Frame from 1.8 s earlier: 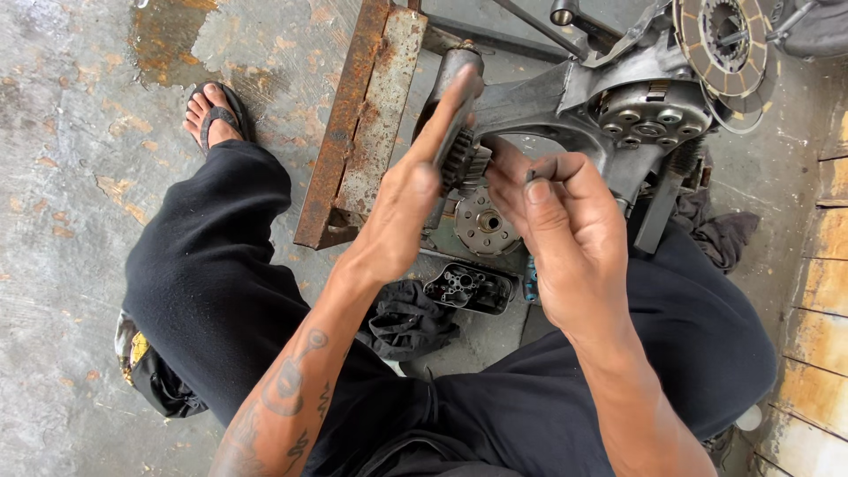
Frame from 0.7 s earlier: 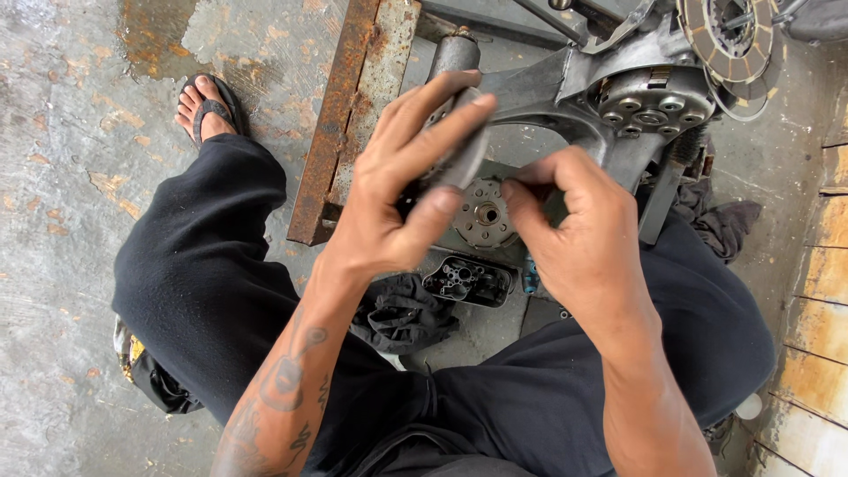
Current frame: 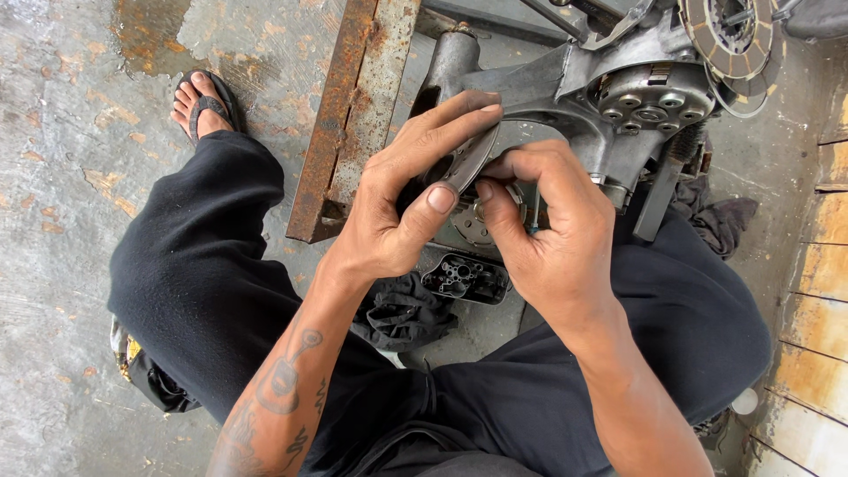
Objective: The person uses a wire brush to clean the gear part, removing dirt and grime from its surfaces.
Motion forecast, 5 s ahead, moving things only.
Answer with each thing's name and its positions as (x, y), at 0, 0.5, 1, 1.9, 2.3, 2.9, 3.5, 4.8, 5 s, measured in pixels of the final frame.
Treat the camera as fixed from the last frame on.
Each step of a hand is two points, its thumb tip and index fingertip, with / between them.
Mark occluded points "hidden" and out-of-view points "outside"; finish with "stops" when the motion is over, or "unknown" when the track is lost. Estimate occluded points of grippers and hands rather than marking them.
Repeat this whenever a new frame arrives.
metal clutch gear with round flange: (466, 162) (461, 160) (457, 163) (453, 145) (451, 141) (458, 159) (448, 156) (436, 154) (427, 149)
small thin metal scraping tool: (499, 170) (492, 168) (484, 166) (517, 154) (517, 170) (513, 160) (510, 151) hidden hidden
left hand: (451, 196)/(491, 118) (454, 182)/(487, 115) (436, 183)/(484, 118) (412, 179)/(466, 86) (413, 156)/(463, 67) (446, 203)/(487, 106) (423, 177)/(476, 89) (399, 178)/(459, 110) (394, 178)/(449, 102)
right hand: (490, 183)/(494, 182) (490, 181)/(484, 175) (498, 177)/(500, 173) (530, 164)/(522, 160) (523, 182)/(520, 178) (484, 177)/(489, 171) (529, 170)/(535, 141) (472, 178)/(463, 170) (465, 168)/(452, 165)

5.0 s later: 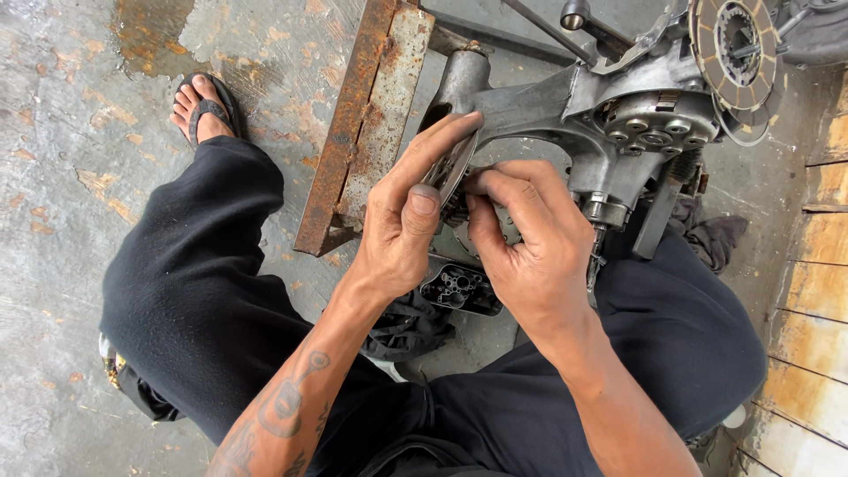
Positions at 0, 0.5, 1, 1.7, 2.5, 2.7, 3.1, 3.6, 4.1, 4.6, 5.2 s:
metal clutch gear with round flange: (453, 175) (468, 170) (483, 181) (486, 192) (443, 176) (440, 177) (442, 166) (432, 139) (423, 143) (438, 173) (481, 176)
small thin metal scraping tool: hidden (506, 177) hidden hidden (512, 183) (508, 187) (521, 192) (514, 178) (532, 165) (526, 192) (539, 181)
left hand: (424, 206)/(472, 127) (428, 196)/(490, 120) (459, 222)/(507, 139) (474, 240)/(514, 151) (351, 139)/(429, 92) (343, 138)/(437, 101) (350, 134)/(430, 78) (370, 129)/(403, 108) (355, 126)/(454, 91) (393, 164)/(440, 84) (454, 181)/(503, 110)
right hand: (483, 191)/(473, 188) (525, 192)/(523, 183) (507, 192)/(502, 193) (513, 198)/(510, 195) (530, 190)/(517, 181) (527, 195)/(522, 192) (517, 202)/(546, 169) (526, 192)/(528, 187) (546, 183)/(543, 170) (530, 204)/(524, 202) (547, 191)/(546, 183)

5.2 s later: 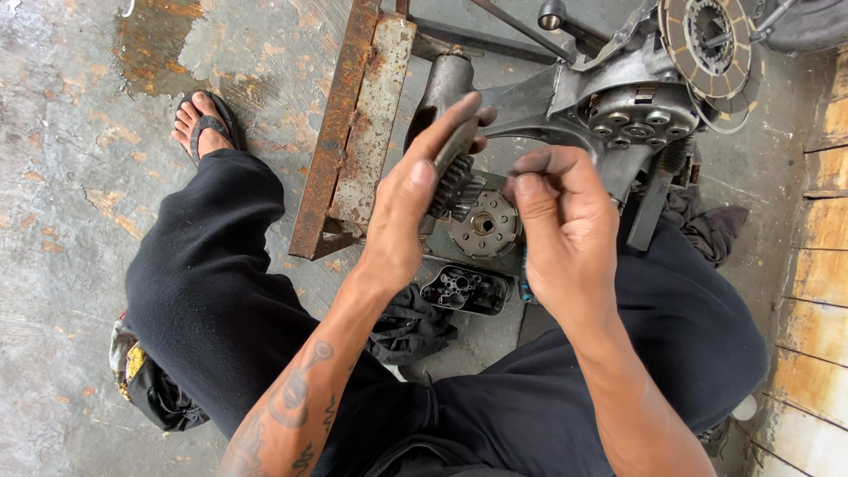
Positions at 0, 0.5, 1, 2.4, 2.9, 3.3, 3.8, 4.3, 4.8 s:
metal clutch gear with round flange: (452, 170) (470, 173) (467, 168) (457, 166) (456, 165) (459, 167) (453, 159) (447, 165) (457, 169)
small thin metal scraping tool: (514, 174) hidden hidden hidden hidden hidden hidden (480, 176) (482, 181)
left hand: (422, 174)/(473, 107) (458, 205)/(492, 129) (462, 200)/(489, 123) (449, 199)/(474, 115) (446, 191)/(466, 111) (455, 186)/(470, 117) (445, 180)/(456, 107) (432, 191)/(461, 110) (452, 201)/(477, 124)
right hand: (523, 183)/(521, 175) (495, 189)/(491, 185) (491, 182)/(486, 182) (483, 186)/(479, 187) (487, 184)/(481, 185) (501, 188)/(488, 191) (482, 186)/(478, 190) (501, 187)/(500, 178) (493, 187)/(481, 192)

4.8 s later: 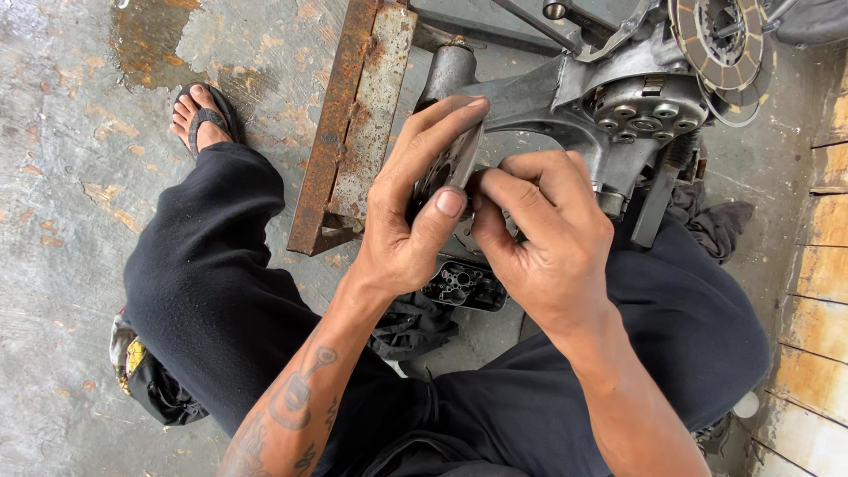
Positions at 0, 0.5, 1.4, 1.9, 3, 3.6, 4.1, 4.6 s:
metal clutch gear with round flange: (457, 164) (460, 166) (501, 190) (454, 171) (465, 181) (465, 196) (482, 199) (446, 174)
small thin metal scraping tool: (483, 176) (484, 181) (591, 153) (473, 183) (479, 190) (533, 154) (522, 167) (477, 182)
left hand: (453, 197)/(479, 117) (449, 204)/(482, 115) (471, 196)/(516, 118) (435, 209)/(476, 110) (454, 226)/(488, 126) (435, 213)/(472, 108) (457, 203)/(509, 142) (413, 189)/(459, 105)
right hand: (495, 183)/(482, 188) (500, 185)/(497, 181) (596, 177)/(590, 167) (490, 195)/(486, 189) (498, 197)/(492, 194) (545, 174)/(540, 160) (536, 193)/(540, 176) (496, 190)/(490, 184)

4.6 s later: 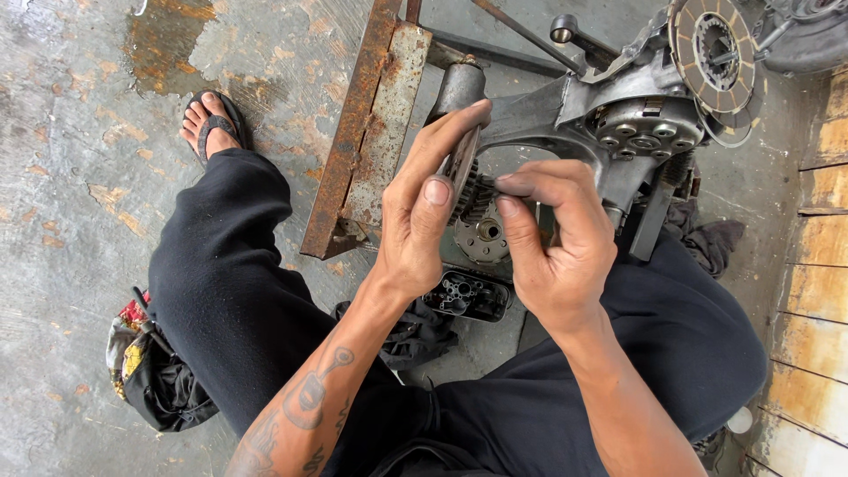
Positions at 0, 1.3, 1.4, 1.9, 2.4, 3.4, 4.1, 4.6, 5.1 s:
metal clutch gear with round flange: (468, 180) (483, 179) (482, 180) (482, 188) (482, 190) (477, 191) (497, 204) (483, 179) (471, 203)
small thin metal scraping tool: (493, 189) (500, 184) (498, 186) (505, 183) (503, 196) hidden (573, 146) (533, 155) (485, 207)
left hand: (440, 193)/(480, 117) (458, 201)/(495, 127) (459, 202)/(496, 128) (455, 212)/(500, 135) (458, 223)/(503, 146) (473, 232)/(505, 146) (440, 193)/(508, 115) (468, 200)/(500, 116) (455, 245)/(497, 146)
right hand: (511, 197)/(506, 192) (516, 191)/(519, 188) (514, 194)/(514, 189) (522, 192)/(523, 185) (522, 202)/(518, 197) (502, 199)/(497, 196) (573, 165)/(577, 154) (545, 181)/(558, 144) (506, 216)/(501, 208)

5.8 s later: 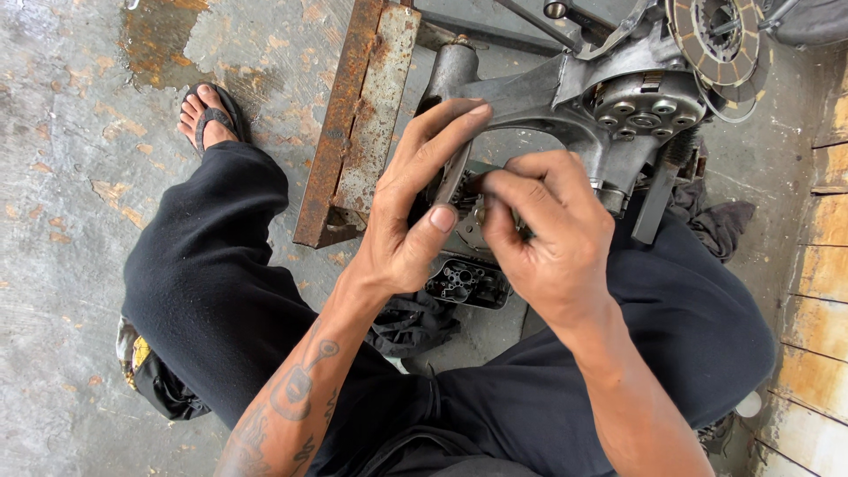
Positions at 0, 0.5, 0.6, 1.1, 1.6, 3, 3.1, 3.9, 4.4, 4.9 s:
metal clutch gear with round flange: (452, 179) (466, 188) (465, 188) (470, 190) (472, 196) (481, 191) (485, 181) (452, 201) (476, 197) (494, 175)
small thin metal scraping tool: hidden hidden hidden (489, 178) (492, 178) (526, 160) (519, 153) (521, 146) (522, 142) (538, 132)
left hand: (446, 216)/(481, 119) (452, 233)/(496, 131) (451, 235)/(495, 132) (454, 236)/(499, 130) (448, 243)/(499, 139) (459, 199)/(512, 118) (470, 207)/(508, 117) (449, 259)/(488, 132) (468, 250)/(496, 117) (483, 192)/(506, 104)
right hand: (500, 189)/(485, 188) (499, 190)/(493, 187) (498, 191)/(487, 189) (509, 186)/(504, 180) (512, 184)/(507, 183) (549, 174)/(541, 167) (546, 169)/(538, 162) (493, 192)/(487, 192) (537, 161)/(535, 137) (554, 157)/(561, 127)

